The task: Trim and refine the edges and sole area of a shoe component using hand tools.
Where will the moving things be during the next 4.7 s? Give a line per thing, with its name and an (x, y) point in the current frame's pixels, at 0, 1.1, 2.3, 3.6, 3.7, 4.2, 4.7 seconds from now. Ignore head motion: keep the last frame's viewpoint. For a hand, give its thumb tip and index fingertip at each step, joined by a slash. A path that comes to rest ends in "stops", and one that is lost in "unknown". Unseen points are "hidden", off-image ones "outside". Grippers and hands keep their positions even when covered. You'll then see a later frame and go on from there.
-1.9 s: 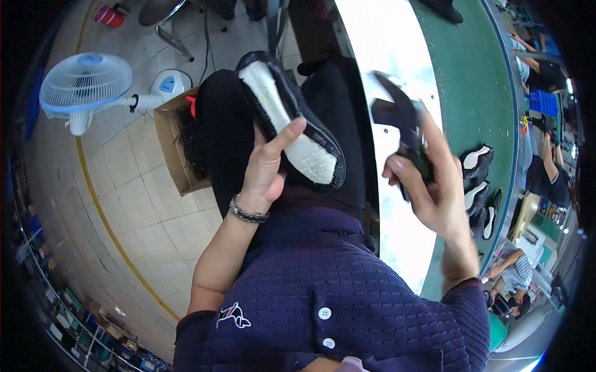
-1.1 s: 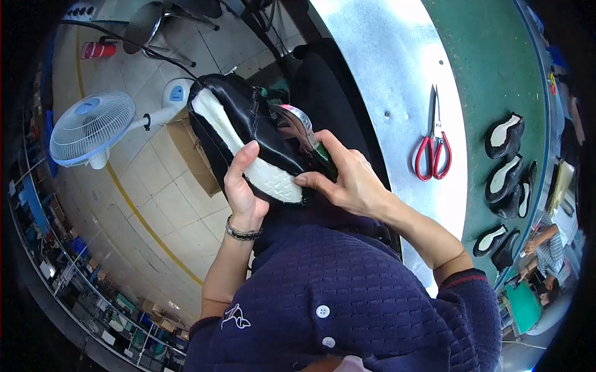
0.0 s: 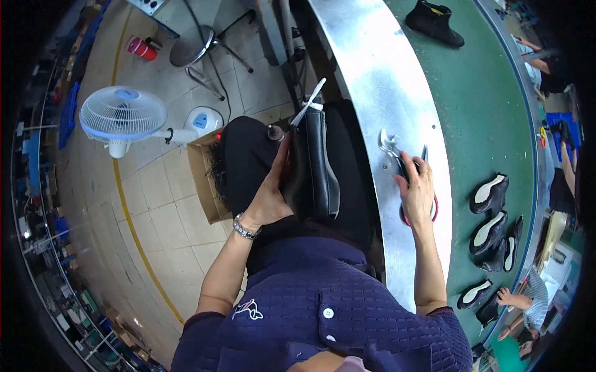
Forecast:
black ankle boot with white insole: (312, 163) (477, 134) stops
black ankle boot with white insole: (434, 24) (437, 23) (285, 169) (280, 163) stops
green-handled lasting pliers: (397, 158) (406, 149) (392, 155) (295, 133) (295, 134) (299, 131) (258, 111)
left hand: (313, 209)/(283, 133) (343, 166)/(345, 140) (293, 218)/(262, 145) (264, 120)/(269, 109) (266, 121)/(270, 110) (268, 121)/(272, 110) (266, 122)/(265, 108)
right hand: (398, 178)/(404, 153) (420, 20)/(436, 18) (385, 162)/(398, 142) (292, 142)/(297, 118) (296, 149)/(296, 119) (316, 152)/(302, 115) (298, 125)/(264, 87)

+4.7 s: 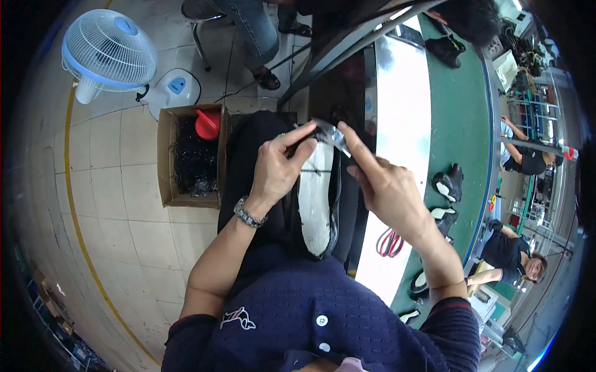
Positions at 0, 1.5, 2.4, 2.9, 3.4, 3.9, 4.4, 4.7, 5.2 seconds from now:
black ankle boot with white insole: (317, 192) (306, 203) (310, 206) (310, 201) (316, 192) (349, 150) (359, 138) (363, 133) (354, 155)
green-handled lasting pliers: (343, 147) (392, 209) (392, 209) (392, 209) (392, 209) (387, 196) (400, 197) (395, 164) (376, 172)
red-handled scissors: (390, 239) (404, 244) (392, 253) (397, 240) (427, 243) stops
thin black strip: (317, 171) (317, 171) (319, 171) (313, 177) (288, 184) hidden hidden hidden hidden
left hand: (314, 143)/(314, 125) (305, 187)/(290, 151) (310, 179)/(311, 170) (301, 182)/(306, 170) (265, 184)/(269, 164) (265, 125)/(252, 96) (376, 118)/(359, 114) (363, 145)/(356, 114) (341, 177)/(367, 145)
right hand: (358, 169)/(353, 121) (386, 261)/(387, 248) (376, 247)/(377, 249) (388, 250)/(398, 247) (325, 243)/(339, 211) (387, 194)/(405, 184) (400, 199)/(404, 186) (397, 174)/(398, 140) (375, 198)/(389, 168)

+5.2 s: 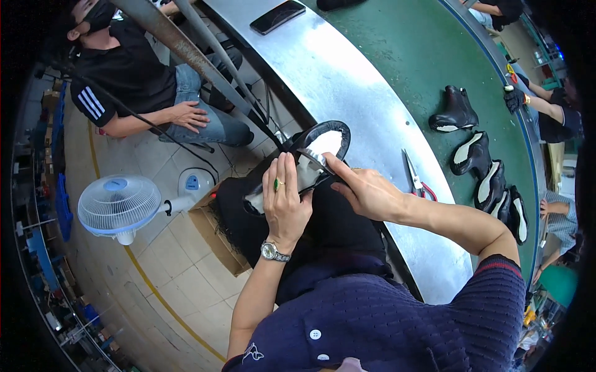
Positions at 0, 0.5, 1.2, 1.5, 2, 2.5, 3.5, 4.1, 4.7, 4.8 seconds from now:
black ankle boot with white insole: (303, 163) (302, 162) (294, 163) (293, 162) (293, 166) (287, 171) (273, 223) stops
green-handled lasting pliers: (321, 166) (307, 151) (321, 119) (302, 131) (291, 164) (278, 168) (280, 232) (240, 206) (259, 211) (258, 213)
left hand: (305, 188)/(289, 154) (305, 179)/(292, 155) (300, 178)/(294, 158) (300, 177)/(296, 159) (285, 190)/(273, 166) (282, 196)/(232, 163) (270, 239)/(261, 224) (269, 219)/(270, 190) (280, 233)/(275, 199) (263, 229)/(271, 201)
right hand: (337, 188)/(326, 154) (333, 165)/(313, 128) (327, 158)/(315, 115) (319, 165)/(303, 118) (314, 184)/(292, 143) (299, 192)/(281, 154) (304, 246)/(273, 225) (270, 218)/(228, 199) (287, 224)/(250, 205) (287, 220)/(247, 204)

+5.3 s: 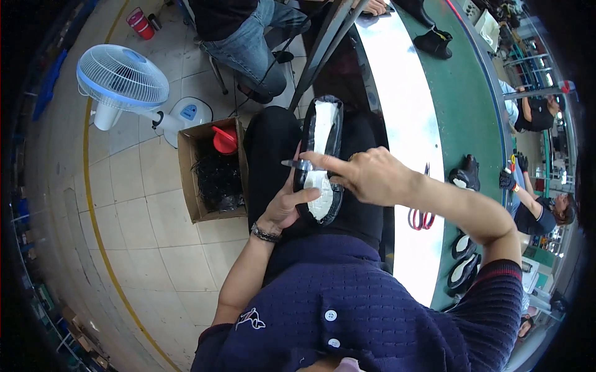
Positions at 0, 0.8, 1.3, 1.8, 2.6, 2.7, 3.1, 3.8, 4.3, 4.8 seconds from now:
black ankle boot with white insole: (320, 160) (308, 165) (326, 135) (381, 129) (464, 150) stops
black ankle boot with white insole: (434, 43) (434, 43) (434, 43) (434, 43) (434, 43) (434, 43) (436, 56) (439, 171) (278, 159) (323, 161)
green-handled lasting pliers: (310, 166) (308, 154) (411, 162) (409, 184) (409, 184) (409, 184) (409, 184) (409, 184) (407, 183) (413, 183)
left hand: (312, 185)/(309, 156) (319, 188)/(317, 158) (371, 184)/(351, 101) (419, 175)/(436, 103) (547, 130)/(557, 162) (547, 113)/(559, 152) (551, 102)/(567, 153) (409, 231)/(424, 133) (261, 184)/(265, 164) (324, 141)/(316, 134)
right hand: (335, 182)/(304, 148) (336, 173)/(308, 135) (405, 176)/(416, 155) (402, 197)/(426, 168) (436, 98)/(446, 90) (434, 72)/(443, 65) (429, 48)/(433, 52) (473, 115)/(462, 120) (402, 192)/(415, 176) (418, 175)/(409, 165)

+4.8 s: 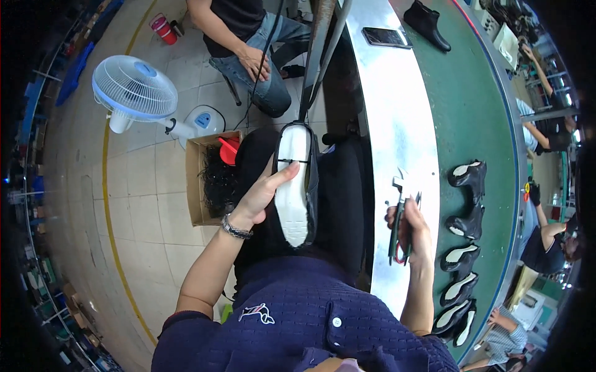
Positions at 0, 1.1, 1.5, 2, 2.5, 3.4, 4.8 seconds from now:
black ankle boot with white insole: (296, 184) (308, 182) (304, 184) (310, 184) (301, 184) stops
green-handled lasting pliers: (399, 214) (336, 159) (331, 144) (322, 116) (321, 142) (406, 178) (406, 178)
red-handled scissors: (406, 242) (406, 242) (406, 242) (406, 242) (406, 242) (406, 242) (328, 221)
left hand: (294, 164)/(297, 155) (297, 141)/(294, 126) (287, 154)/(293, 135) (287, 151)/(293, 135) (267, 137)/(267, 116) outside (298, 178)/(266, 141)
right hand: (405, 206)/(399, 193) (335, 178)/(336, 143) (349, 161)/(335, 122) (323, 152)/(313, 111) (332, 159)/(326, 121) (406, 206)/(417, 192) (324, 230)/(328, 254)

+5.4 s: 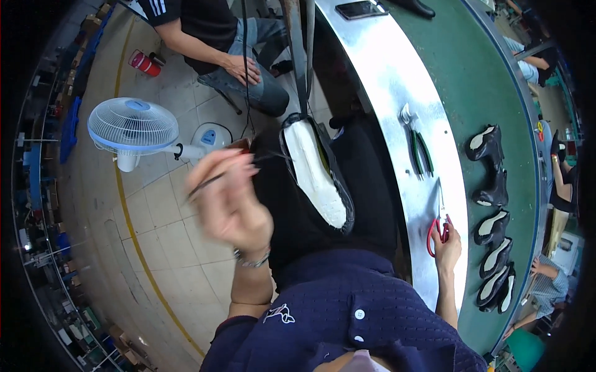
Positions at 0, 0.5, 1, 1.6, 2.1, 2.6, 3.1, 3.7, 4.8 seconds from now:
black ankle boot with white insole: (317, 174) (317, 174) (307, 174) (337, 109) (347, 117) (335, 115) (343, 116) (346, 119) (338, 116)
green-handled lasting pliers: (415, 140) (415, 140) (415, 140) (408, 129) (378, 138) (372, 113) (390, 116) (380, 114) (361, 134)
left hand: (239, 163)/(244, 161) (256, 167)/(239, 156) (293, 185)/(287, 201) (341, 96)/(337, 87) (349, 92)/(343, 92) (341, 77)/(333, 88) (353, 140)/(336, 87) (352, 143)/(350, 107) (332, 143)/(326, 105)
right hand: (433, 231)/(445, 225) (390, 223)/(388, 203) unknown

